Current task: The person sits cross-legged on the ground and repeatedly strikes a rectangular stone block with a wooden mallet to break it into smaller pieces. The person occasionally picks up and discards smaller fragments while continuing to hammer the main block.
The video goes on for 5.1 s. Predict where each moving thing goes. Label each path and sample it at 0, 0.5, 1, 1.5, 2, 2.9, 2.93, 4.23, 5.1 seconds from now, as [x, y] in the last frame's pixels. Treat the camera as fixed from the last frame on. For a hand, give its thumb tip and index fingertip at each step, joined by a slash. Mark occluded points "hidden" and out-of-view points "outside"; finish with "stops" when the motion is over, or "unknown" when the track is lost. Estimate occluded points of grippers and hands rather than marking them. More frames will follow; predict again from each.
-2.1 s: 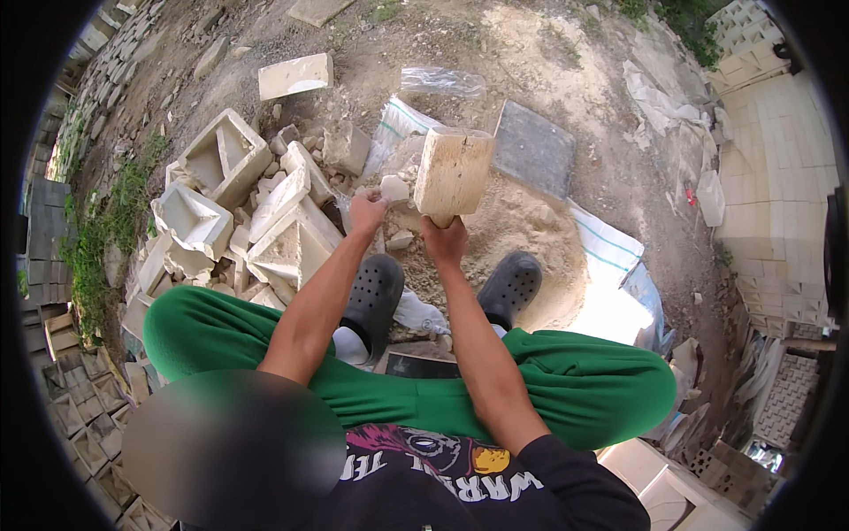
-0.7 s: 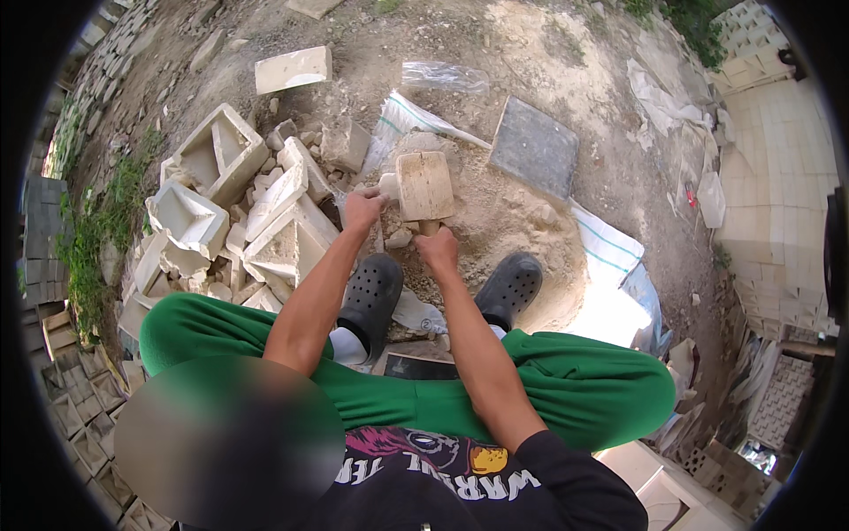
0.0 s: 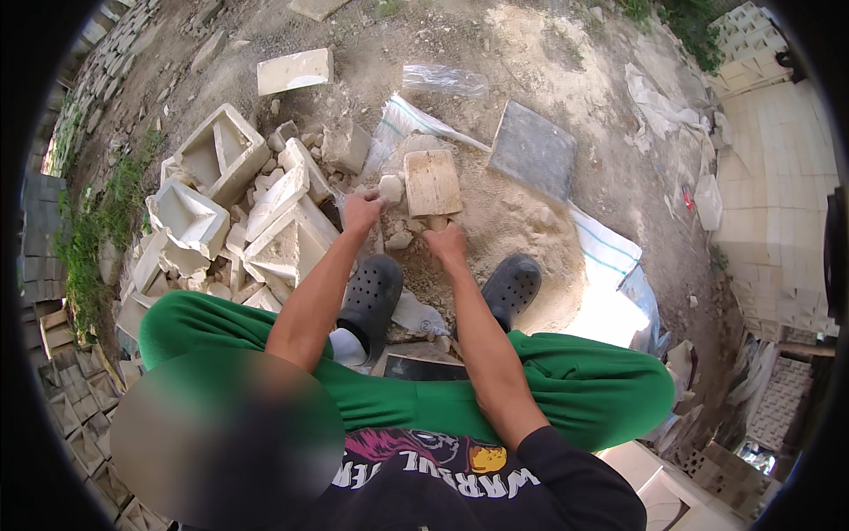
wooden mallet: [432, 186] [451, 172] [433, 186] [430, 194] [423, 195] [437, 170] [440, 165] [451, 167] [443, 183]
left hand: [384, 201]/[380, 192] [374, 201]/[372, 195] [366, 208]/[363, 203] stops
right hand: [428, 233]/[440, 234] [428, 217]/[445, 208] [424, 233]/[439, 230] [427, 241]/[439, 243] [423, 236]/[441, 234] [427, 223]/[442, 220] [425, 214]/[442, 209] [428, 213]/[442, 212] [431, 228]/[443, 230]

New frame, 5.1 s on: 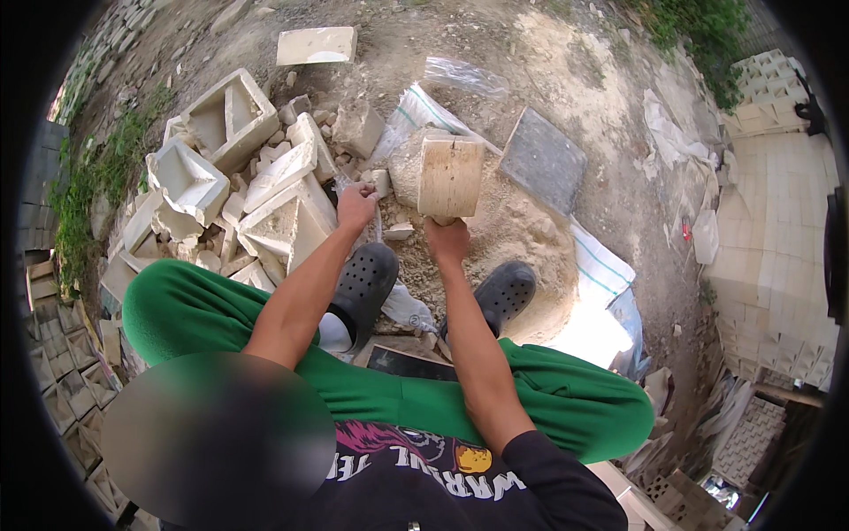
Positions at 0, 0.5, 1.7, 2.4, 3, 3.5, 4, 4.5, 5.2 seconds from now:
wooden mallet: [450, 179] [456, 163] [438, 166] [445, 165] [457, 200] [465, 205] [464, 209] [442, 149] [478, 128]
left hand: [375, 197]/[371, 191] [373, 197]/[369, 190] [372, 197]/[368, 190] [373, 196]/[369, 190] [392, 212]/[383, 214] [405, 226]/[396, 217] [421, 190]/[410, 173] [394, 215]/[391, 211] [417, 250]/[401, 237]
right hand: [432, 223]/[444, 226] [429, 207]/[439, 208] [418, 208]/[433, 208] [423, 207]/[441, 205] [437, 242]/[445, 252] [440, 245]/[443, 255] [440, 248]/[441, 257] [424, 197]/[435, 194] [441, 179]/[447, 181]

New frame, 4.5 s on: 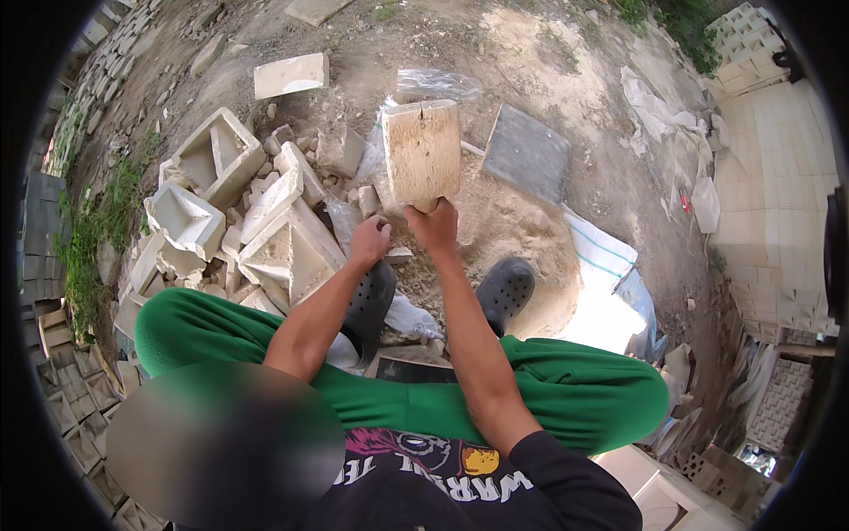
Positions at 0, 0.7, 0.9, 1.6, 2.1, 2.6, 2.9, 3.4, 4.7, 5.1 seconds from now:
wooden mallet: [422, 157] [452, 131] [420, 172] [424, 198] [463, 213] [458, 185] [432, 165] [422, 178] [456, 209] [456, 209]
left hand: [387, 228]/[385, 225] [413, 259]/[397, 249] [408, 262]/[395, 249] [407, 236]/[394, 228] [416, 237]/[407, 231] [391, 216]/[384, 213] [374, 229]/[370, 221] [373, 221]/[367, 205] [384, 229]/[376, 205] [381, 236]/[380, 221]
right hand: [410, 206]/[422, 202] [423, 186]/[431, 187] [411, 217]/[426, 215] [420, 242]/[435, 245] [445, 255]/[447, 264] [443, 238]/[450, 245] [420, 214]/[430, 215] [414, 228]/[426, 226] [439, 255]/[443, 259] [438, 254]/[441, 260]

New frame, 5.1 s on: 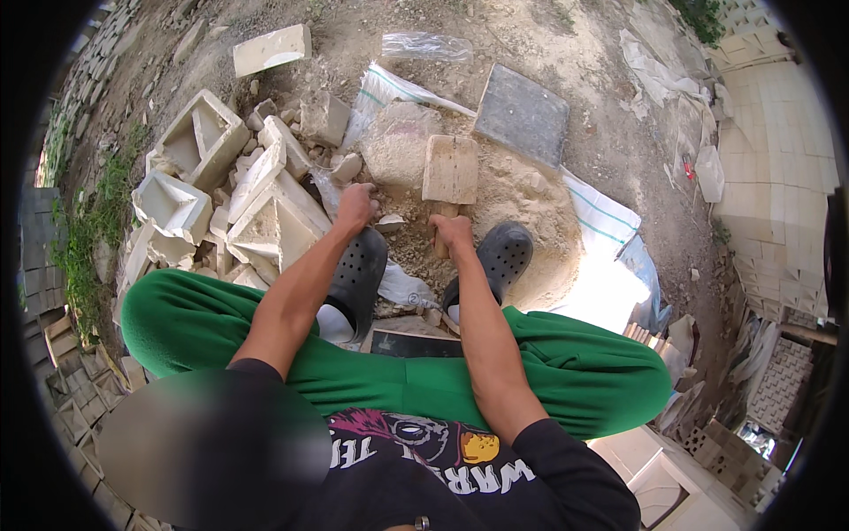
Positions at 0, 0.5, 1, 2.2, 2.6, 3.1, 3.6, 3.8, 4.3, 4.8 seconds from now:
wooden mallet: [450, 174] [450, 176] [449, 175] [448, 174] [449, 167] [470, 166] [423, 130] [413, 160] [422, 144] [424, 134]
left hand: [373, 205]/[372, 190] [376, 188]/[373, 196] [392, 201]/[382, 204] [397, 157]/[393, 157] [386, 167]/[378, 154] [404, 164]/[400, 150] [379, 186]/[374, 184] [381, 208]/[376, 204] [377, 210]/[378, 208] [377, 206]/[372, 203]
right hand: [432, 221]/[436, 227] [431, 221]/[436, 229] [430, 220]/[434, 228] [431, 222]/[435, 230] [431, 213]/[434, 222] [448, 212]/[450, 220] [405, 185]/[416, 184] [408, 206]/[424, 209] [409, 195]/[423, 195] [406, 183]/[416, 188]

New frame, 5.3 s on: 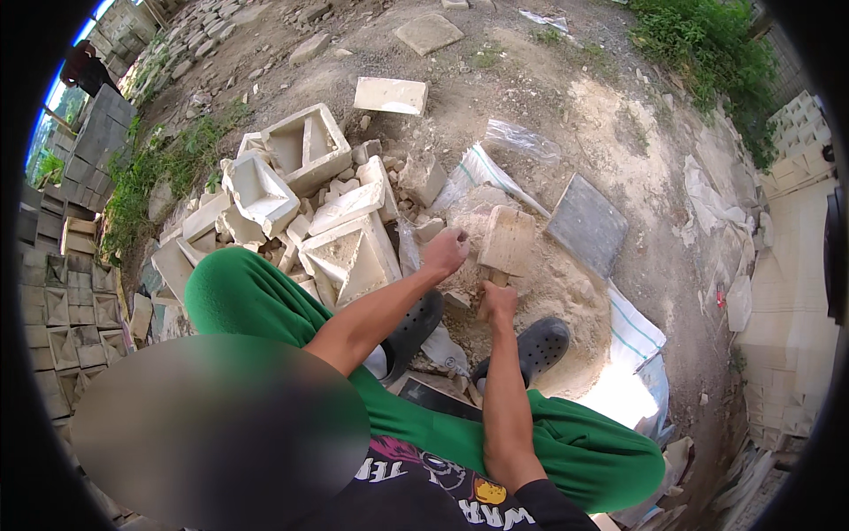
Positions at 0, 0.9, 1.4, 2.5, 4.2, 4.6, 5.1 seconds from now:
wooden mallet: [507, 244] [473, 236] [492, 244] [494, 250] [402, 170] [343, 196] [354, 205]
left hand: [467, 243]/[462, 237] [445, 280]/[443, 269] [449, 283]/[449, 283] [452, 292]/[454, 289] [376, 230]/[379, 224] [312, 214]/[312, 214] [273, 273]/[269, 271]
right hand: [483, 285]/[487, 292] [471, 282]/[486, 284] [475, 286]/[488, 292] [481, 292]/[494, 299] [409, 226]/[420, 229] [358, 247]/[367, 248] [366, 256]/[379, 252]

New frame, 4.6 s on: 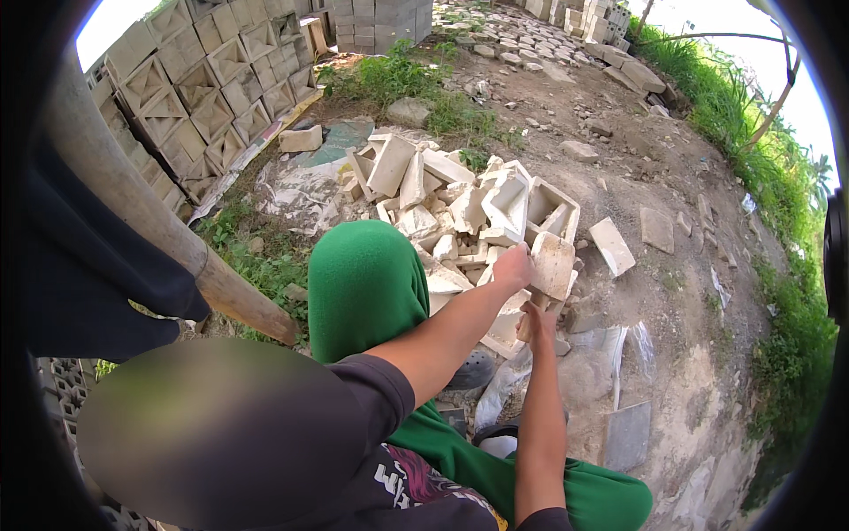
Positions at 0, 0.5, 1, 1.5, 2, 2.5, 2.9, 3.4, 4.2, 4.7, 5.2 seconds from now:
wooden mallet: [550, 268] [543, 279] [536, 282] [537, 283] [535, 282] [543, 281] [564, 298] [565, 305] [564, 305] [531, 281] [519, 283]
rough white stone lump: hidden hidden hidden hidden [471, 254] [487, 258] [493, 273] [519, 274] [552, 259] stops
left hand: [526, 256]/[522, 255] [447, 250]/[443, 245] [444, 255]/[444, 239] [445, 258]/[449, 241] [472, 242]/[469, 242] [491, 256]/[495, 249] [495, 278]/[503, 266] [523, 284]/[524, 267] [534, 291]/[537, 287] [470, 262]/[464, 257] [450, 248]/[437, 252]
right hand: [524, 303]/[525, 310] [517, 312]/[522, 319] [514, 314]/[517, 320] [514, 316]/[514, 322] [513, 315]/[512, 322] [516, 308]/[516, 316] [535, 316]/[532, 323] [538, 324]/[535, 331] [535, 327]/[532, 335] [507, 317]/[510, 325] [499, 319]/[499, 330]

